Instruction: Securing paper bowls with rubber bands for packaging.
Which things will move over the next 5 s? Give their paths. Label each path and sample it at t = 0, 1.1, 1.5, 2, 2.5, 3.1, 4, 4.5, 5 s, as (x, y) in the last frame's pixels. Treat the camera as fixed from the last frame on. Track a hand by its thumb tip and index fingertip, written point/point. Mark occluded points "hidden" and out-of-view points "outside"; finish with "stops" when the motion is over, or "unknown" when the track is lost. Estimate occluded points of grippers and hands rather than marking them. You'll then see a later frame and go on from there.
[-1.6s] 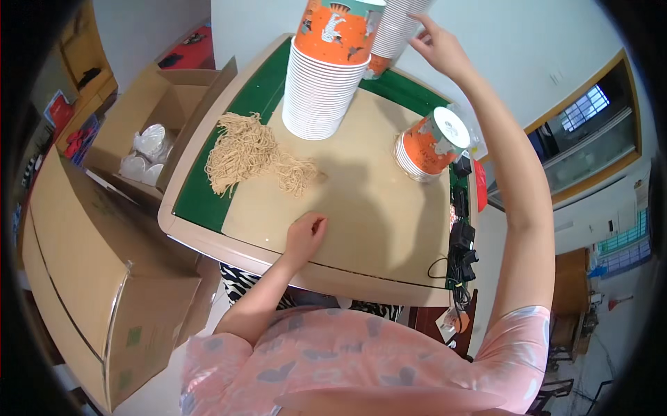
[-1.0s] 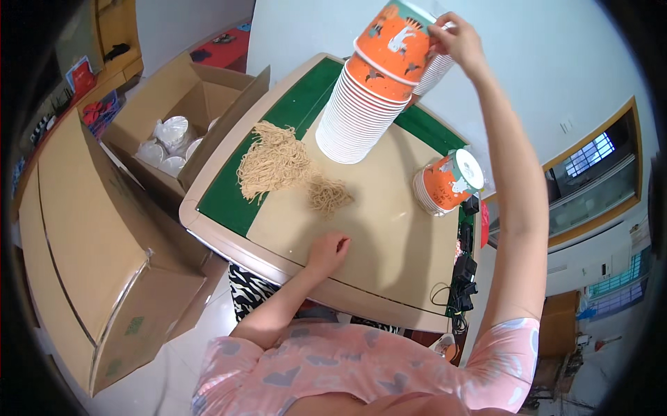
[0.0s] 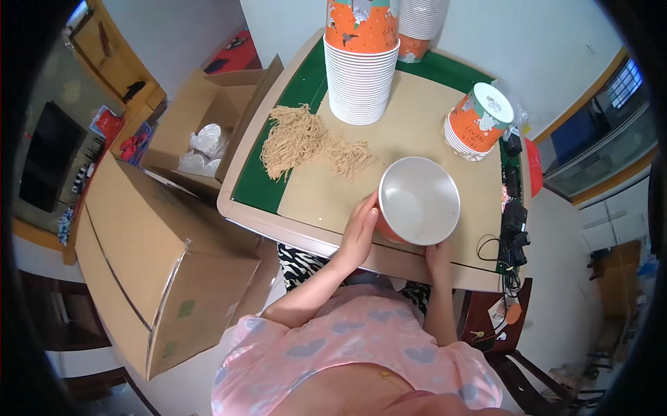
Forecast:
single strand of twine: hidden hidden hidden hidden hidden hidden (249, 16) (285, 6) (362, 223)
large bundle of tan twine: (293, 139) (293, 139) (306, 136) (306, 138) (297, 134) (295, 140) stops
left hand: (373, 210)/(377, 192) (341, 163)/(340, 161) (306, 143)/(304, 145) (294, 84)/(295, 83) (291, 154)/(275, 129) (345, 147)/(342, 145) unknown
right hand: (428, 233)/(430, 223) (429, 232)/(428, 227) (425, 236)/(426, 229) (427, 236)/(427, 230) (431, 237)/(430, 230) (434, 237)/(433, 229) (430, 236)/(429, 230) (428, 236)/(427, 232) (398, 271)/(394, 264)

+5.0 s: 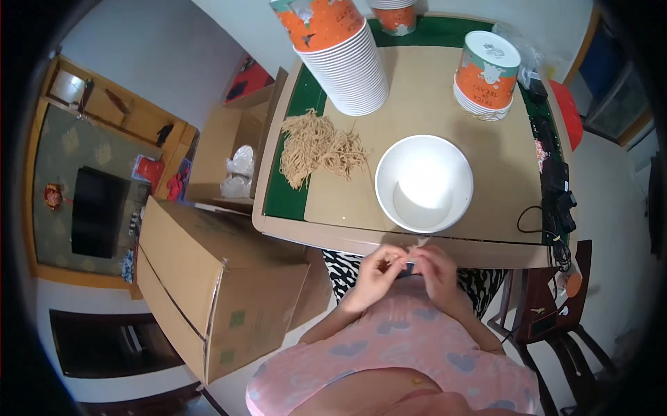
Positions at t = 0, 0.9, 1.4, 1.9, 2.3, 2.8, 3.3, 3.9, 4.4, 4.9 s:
single strand of twine: (379, 213) (441, 237) (469, 224) (466, 242) (469, 247) (469, 259) stops
left hand: (402, 258)/(404, 256) (328, 201)/(328, 197) (456, 227)/(474, 213) (460, 250)/(469, 241) (467, 245)/(459, 248) (511, 383)/(500, 396) outside (567, 355)/(559, 366) (541, 372)/(533, 376) (529, 379)/(527, 372)
right hand: (426, 258)/(420, 251) (578, 246)/(574, 243) (472, 228)/(471, 225) (465, 248)/(460, 247) (467, 253)/(470, 248) (480, 249)/(485, 248) (476, 248)/(480, 248) (479, 246)/(482, 243) stops

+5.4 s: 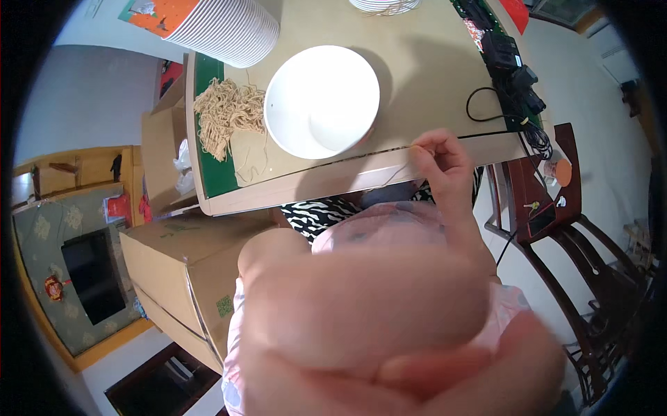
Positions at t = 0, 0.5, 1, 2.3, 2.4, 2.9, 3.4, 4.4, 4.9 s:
orange paper bucket with white inside: (322, 102) (322, 102) (321, 92) (321, 102) (319, 101) (320, 99) (320, 101) (342, 84) (343, 87)
single strand of twine: (394, 174) (399, 166) (392, 161) (371, 118) (383, 115) (389, 121) (385, 108) (360, 139) (364, 135)
left hand: outside (272, 243)/(288, 226) (357, 110)/(362, 95) (358, 115)/(357, 110) (362, 114)/(361, 110) (375, 110)/(375, 109) (378, 112)/(369, 91) (402, 109)/(401, 125) (411, 100)/(408, 114)
right hand: (411, 150)/(413, 145) (397, 115)/(398, 111) (391, 107)/(395, 104) (392, 136)/(394, 126) (389, 141)/(390, 134) (399, 121)/(388, 104) (391, 110)/(387, 91) (406, 115)/(403, 110) (414, 105)/(412, 101)

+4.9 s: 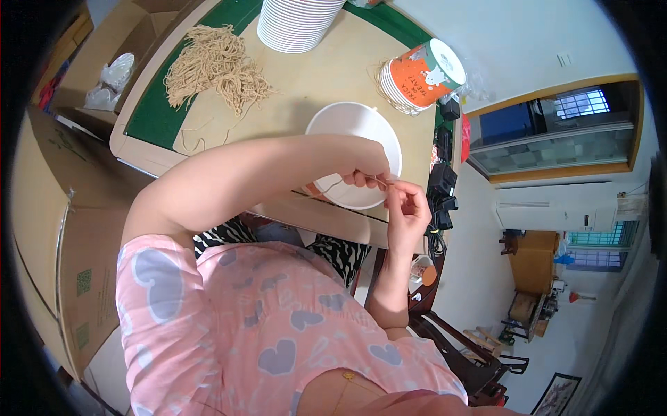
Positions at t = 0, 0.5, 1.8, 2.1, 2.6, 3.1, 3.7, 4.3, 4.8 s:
orange paper bucket with white inside: (354, 140) (360, 143) (352, 153) (351, 155) (355, 156) (347, 148) (346, 150) stops
single strand of twine: (336, 184) (331, 188) (297, 201) (292, 204) (290, 208) (280, 202) (371, 212) (373, 205) (373, 199)
left hand: (394, 183)/(381, 190) (386, 185)/(373, 189) (378, 216)/(375, 211) (371, 217)/(369, 213) (376, 217)/(378, 212) (379, 197)/(376, 186) (379, 214)/(372, 209) (372, 207)/(368, 202) (370, 203)/(369, 199)
right hand: (391, 187)/(393, 184) (376, 195)/(380, 189) (384, 208)/(385, 205) (382, 212)/(382, 210) (383, 212)/(382, 211) (383, 208)/(383, 206) (383, 207)/(382, 206) (370, 213)/(371, 198) (375, 205)/(373, 194)

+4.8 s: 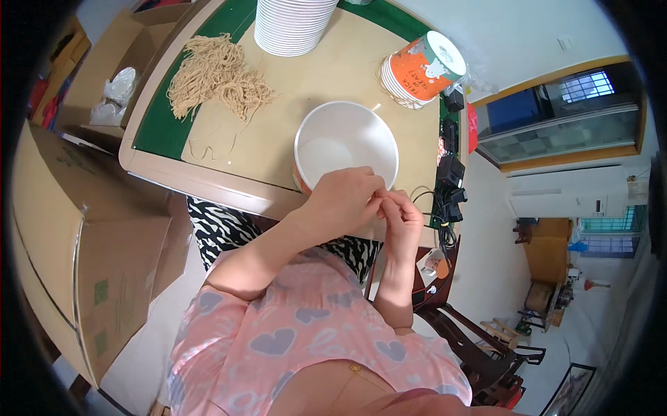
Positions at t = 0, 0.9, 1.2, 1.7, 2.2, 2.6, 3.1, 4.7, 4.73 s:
single strand of twine: (379, 197) (384, 190) (385, 196) (381, 189) (383, 183) (383, 187) (385, 180) stops
left hand: (376, 201)/(374, 197) (382, 193)/(375, 191) (381, 200)/(376, 194) (380, 192)/(376, 185) (377, 183)/(372, 178) (378, 181)/(371, 177) (382, 173)/(375, 169) (372, 177)/(367, 174) (373, 178)/(369, 174)
right hand: (382, 202)/(380, 192) (388, 197)/(385, 193) (388, 195)/(384, 190) (390, 194)/(384, 187) (378, 197)/(390, 177) (378, 190)/(391, 171) (379, 183)/(394, 163) (385, 188)/(389, 184) (385, 188)/(389, 184)

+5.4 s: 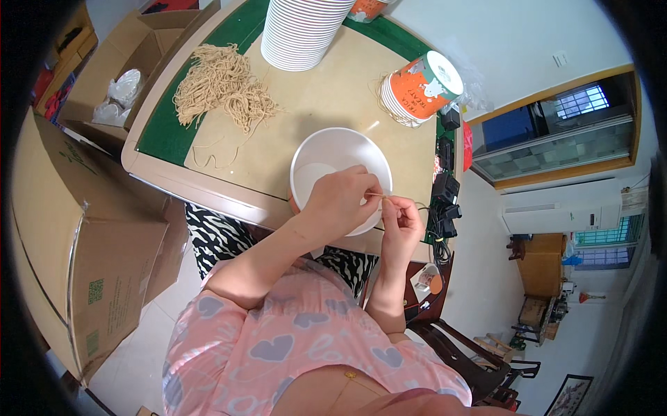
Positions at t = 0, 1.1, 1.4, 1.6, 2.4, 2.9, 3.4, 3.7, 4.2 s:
orange paper bucket with white inside: (341, 171) (341, 170) (342, 171) (339, 170) (348, 174) (346, 140) (358, 125) (360, 122) (342, 125)
single strand of twine: (378, 196) (377, 194) (387, 198) (397, 206) (367, 177) (347, 150) (353, 128) (362, 141) (356, 173)
left hand: (374, 199)/(373, 195) (373, 198)/(367, 194) (379, 201)/(377, 197) (389, 201)/(386, 198) (338, 152)/(335, 147) (309, 176)/(310, 179) (322, 167)/(328, 139) (338, 188)/(356, 169) (340, 172)/(344, 169)
right hand: (385, 201)/(386, 199) (382, 205)/(384, 202) (389, 204)/(394, 199) (389, 208)/(395, 204) (392, 199)/(394, 198) (392, 137)/(393, 128) (386, 175)/(385, 167) (324, 207)/(322, 200) (425, 211)/(426, 195)

